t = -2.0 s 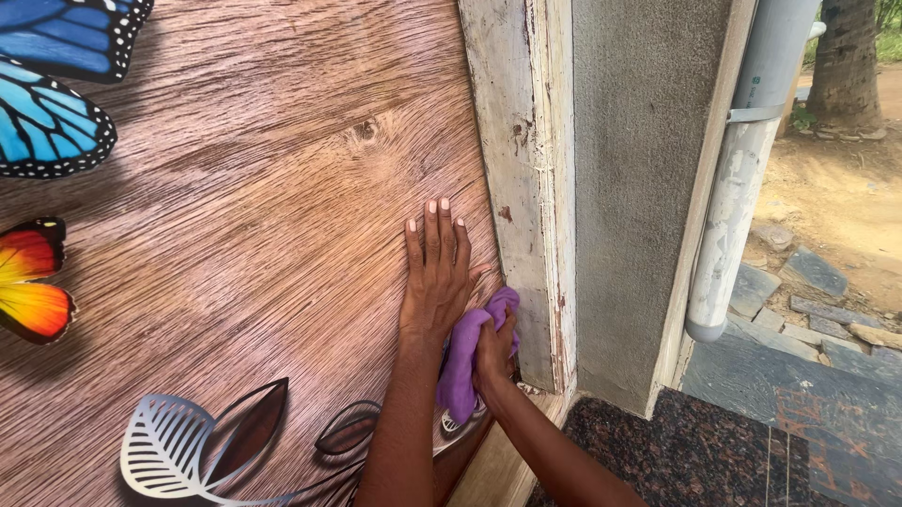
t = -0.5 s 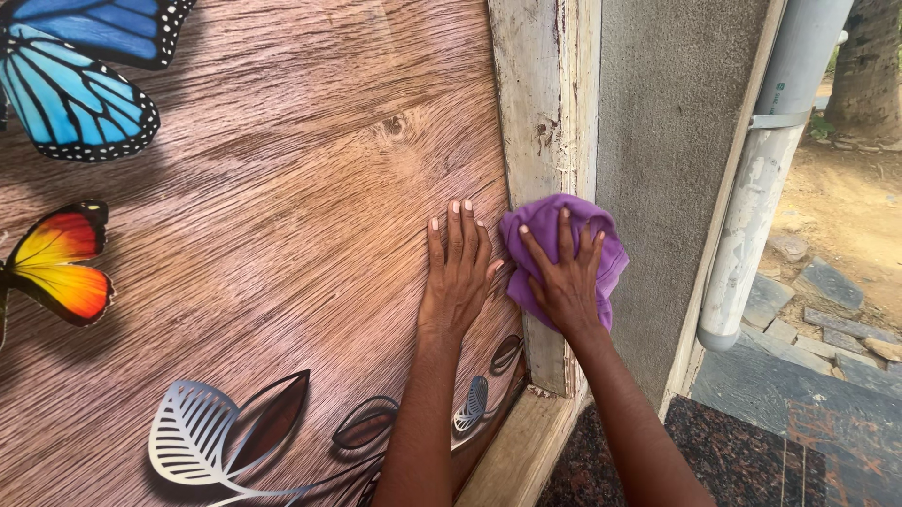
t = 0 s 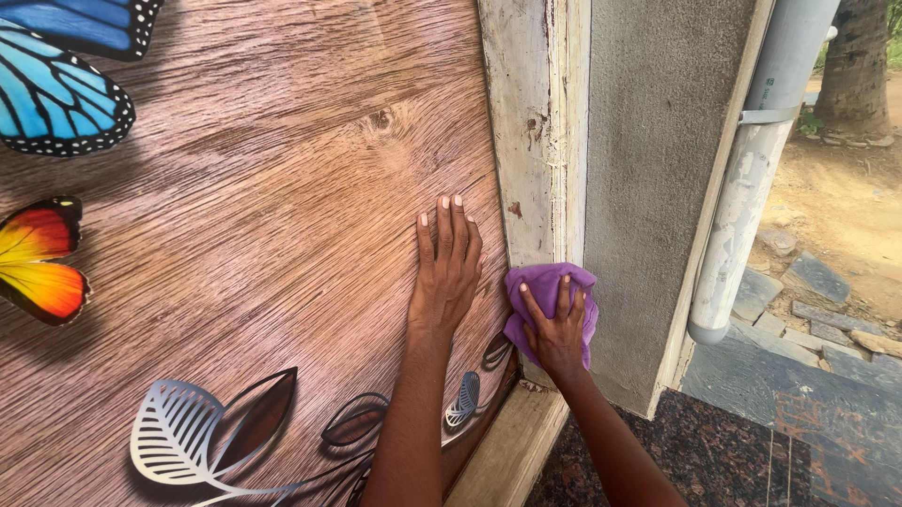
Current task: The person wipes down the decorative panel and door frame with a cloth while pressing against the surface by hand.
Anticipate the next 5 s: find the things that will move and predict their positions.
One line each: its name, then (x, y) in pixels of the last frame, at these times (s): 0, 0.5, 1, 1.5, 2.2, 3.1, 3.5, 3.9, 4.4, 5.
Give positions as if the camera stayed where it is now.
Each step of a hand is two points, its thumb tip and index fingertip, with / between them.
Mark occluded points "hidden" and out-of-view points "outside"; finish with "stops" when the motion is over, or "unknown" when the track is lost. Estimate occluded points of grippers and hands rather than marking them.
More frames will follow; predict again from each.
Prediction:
purple cloth: (551, 310) (557, 346) (571, 367) (564, 342) (555, 352) (525, 427) (526, 429) (523, 441) (492, 502) (528, 451)
left hand: (481, 261)/(466, 218) (475, 258)/(462, 216) (476, 257)/(463, 214) (472, 258)/(459, 216) (474, 255)/(466, 216) (479, 257)/(467, 218) (482, 258)/(469, 220) (468, 271)/(464, 229) (413, 495)/(423, 437) outside/(401, 457)
right hand: (521, 323)/(522, 289) (532, 356)/(524, 326) (550, 397)/(520, 361) (550, 373)/(519, 334) (545, 347)/(573, 302) (496, 410)/(529, 373) (492, 413)/(523, 377) (487, 423)/(521, 390) (454, 487)/(490, 446) (497, 437)/(519, 400)

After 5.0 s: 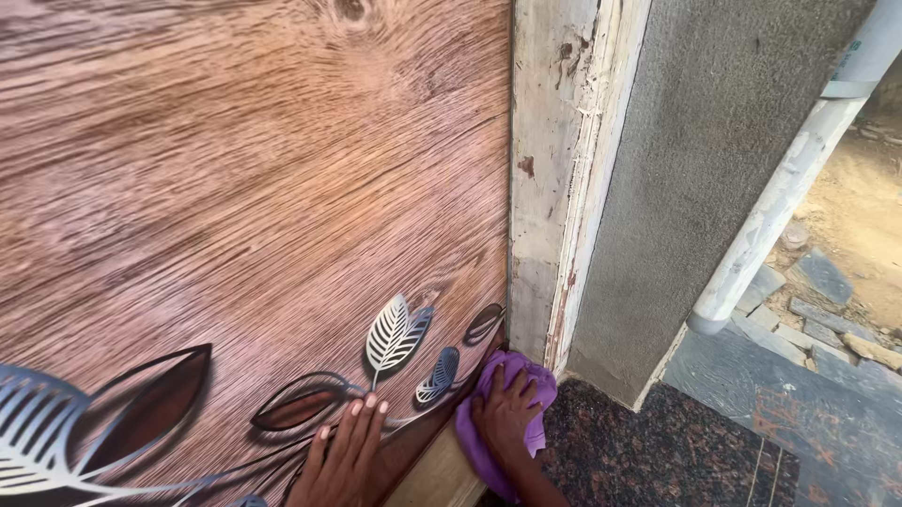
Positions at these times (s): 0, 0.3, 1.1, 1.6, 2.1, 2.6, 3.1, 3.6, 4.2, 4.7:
purple cloth: (505, 417) (513, 415) (535, 398) (506, 435) (542, 389) (537, 398) (536, 396) (534, 393) (528, 409) (495, 470)
left hand: (368, 456)/(376, 408) (461, 445)/(458, 425) (470, 479)/(461, 448) (474, 488)/(465, 455) (470, 482)/(463, 450) outside/(463, 459) outside/(466, 453) outside/(468, 455) outside/(457, 472) outside/(443, 476)
right hand: (475, 399)/(503, 366) (480, 419)/(502, 379) (508, 392)/(519, 358) (482, 478)/(471, 423) (524, 402)/(507, 372) (528, 418)/(502, 392) (528, 419)/(508, 391) (531, 421)/(508, 391) (517, 428)/(496, 397) (469, 474)/(453, 441)

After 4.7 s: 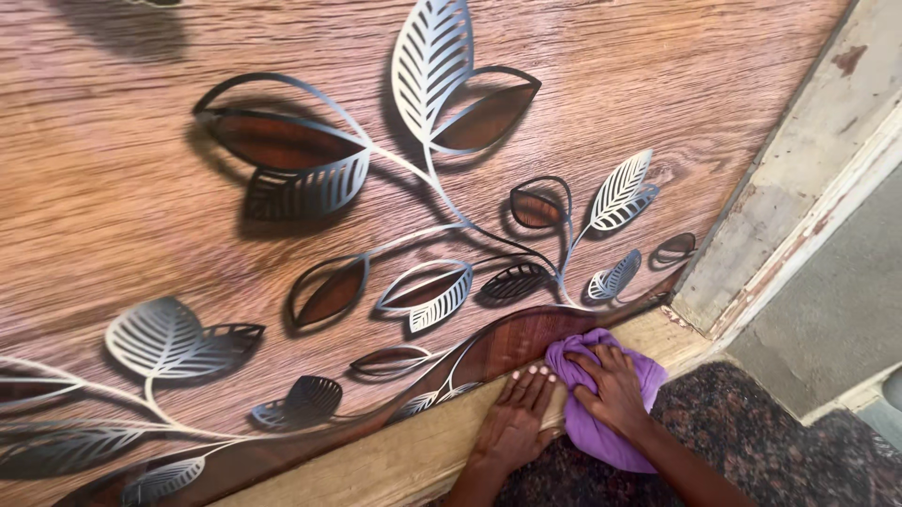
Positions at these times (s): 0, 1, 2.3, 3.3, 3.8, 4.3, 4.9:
purple cloth: (606, 394) (481, 448) (596, 375) (599, 383) (633, 355) (547, 396) (629, 332)
left hand: (556, 436)/(552, 381) (393, 506)/(388, 434) (516, 435)/(510, 378) (532, 425)/(528, 375) (527, 419)/(520, 376) (517, 402)/(503, 360) (470, 440)/(473, 395)
right hand: (577, 390)/(569, 355) (459, 486)/(436, 417) (557, 392)/(554, 345) (570, 376)/(574, 345) (601, 341)/(609, 313) (508, 402)/(508, 360) (648, 297)/(640, 287)

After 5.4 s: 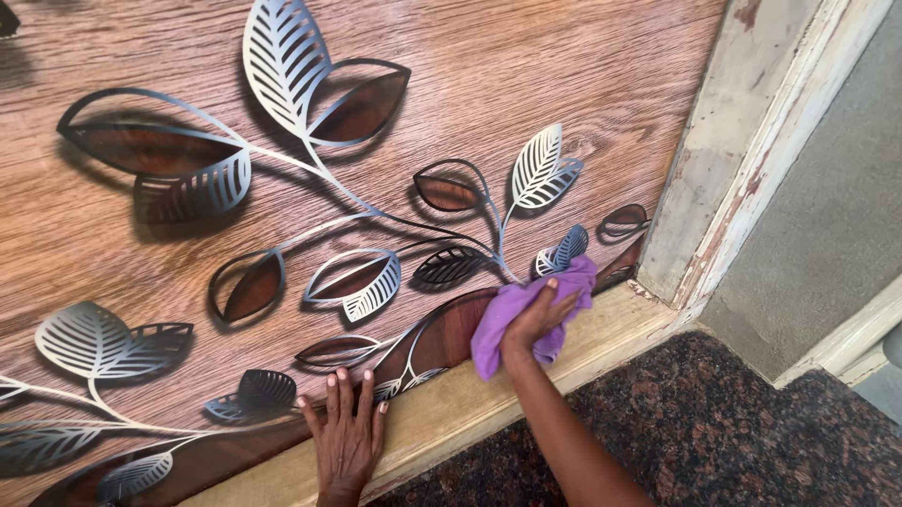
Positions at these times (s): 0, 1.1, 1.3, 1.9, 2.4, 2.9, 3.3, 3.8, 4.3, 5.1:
purple cloth: (531, 314) (511, 306) (422, 328) (462, 295) (536, 298) (598, 240) (591, 282) (440, 302) (419, 328) (275, 440)
left hand: (382, 409)/(365, 373) (382, 415)/(366, 379) (365, 409)/(338, 384) (348, 404)/(310, 382) (348, 406)/(307, 386) (345, 401)/(302, 385) (343, 402)/(299, 387) (344, 422)/(309, 396) (241, 488)/(222, 454) outside/(178, 493)
right hand: (554, 280)/(580, 290) (484, 295)/(527, 261) (377, 350)/(391, 308) (417, 315)/(428, 273) (525, 271)/(571, 256) (585, 212)/(629, 190) (597, 251)/(632, 247) (393, 301)/(430, 258) (382, 349)/(372, 307) (252, 485)/(197, 469)

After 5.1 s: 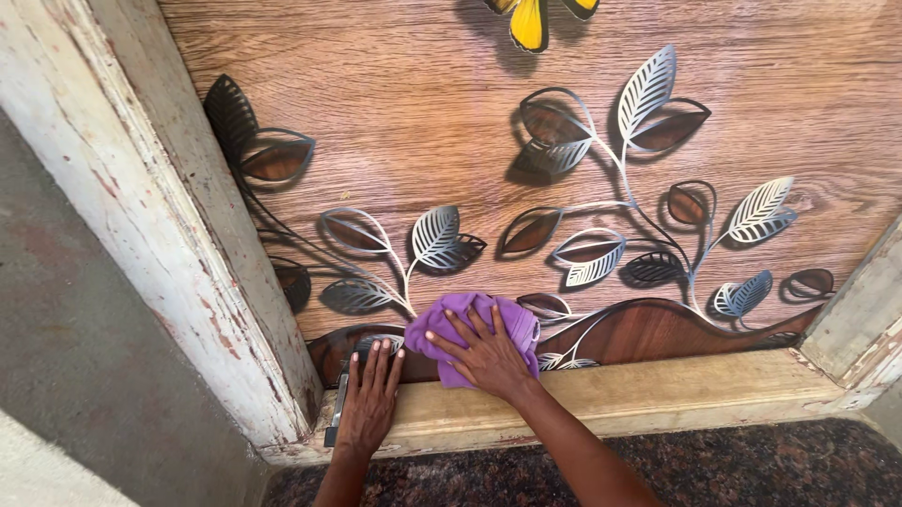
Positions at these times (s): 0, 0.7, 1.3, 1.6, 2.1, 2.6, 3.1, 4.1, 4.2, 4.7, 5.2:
purple cloth: (475, 338) (493, 339) (490, 354) (494, 355) (465, 363) (442, 362) (471, 358) (453, 358) (463, 346) (450, 338) (397, 309)
left hand: (394, 387)/(398, 348) (352, 405)/(369, 361) (338, 415)/(341, 365) (340, 420)/(341, 371) (323, 363)/(342, 308) (320, 345)/(334, 290) (358, 385)/(374, 343) (369, 389)/(371, 348) (371, 392)/(374, 351) (378, 393)/(374, 357) (381, 400)/(375, 362)
right hand: (447, 363)/(427, 334) (467, 364)/(449, 331) (464, 393)/(434, 363) (470, 388)/(438, 361) (447, 389)/(405, 375) (427, 382)/(382, 373) (455, 401)/(413, 379) (433, 382)/(394, 372) (443, 368)/(405, 356) (427, 368)/(395, 341) (376, 347)/(334, 321)

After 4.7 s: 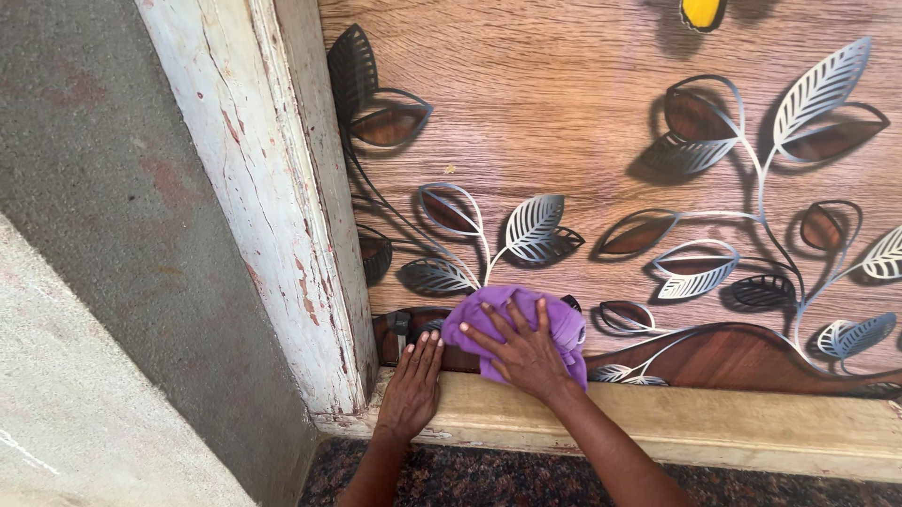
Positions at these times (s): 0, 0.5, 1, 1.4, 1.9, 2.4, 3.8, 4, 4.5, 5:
purple cloth: (517, 332) (473, 296) (437, 281) (442, 246) (440, 235) (451, 219) (615, 257) (687, 277) (594, 315) (547, 351)
right hand: (489, 360)/(464, 328) (445, 331)/(412, 299) (408, 314)/(375, 284) (411, 298)/(372, 261) (405, 273)/(372, 229) (417, 267)/(382, 222) (559, 284)/(561, 234) (625, 286)/(653, 240) (544, 318)/(569, 280) (521, 387)/(495, 351)

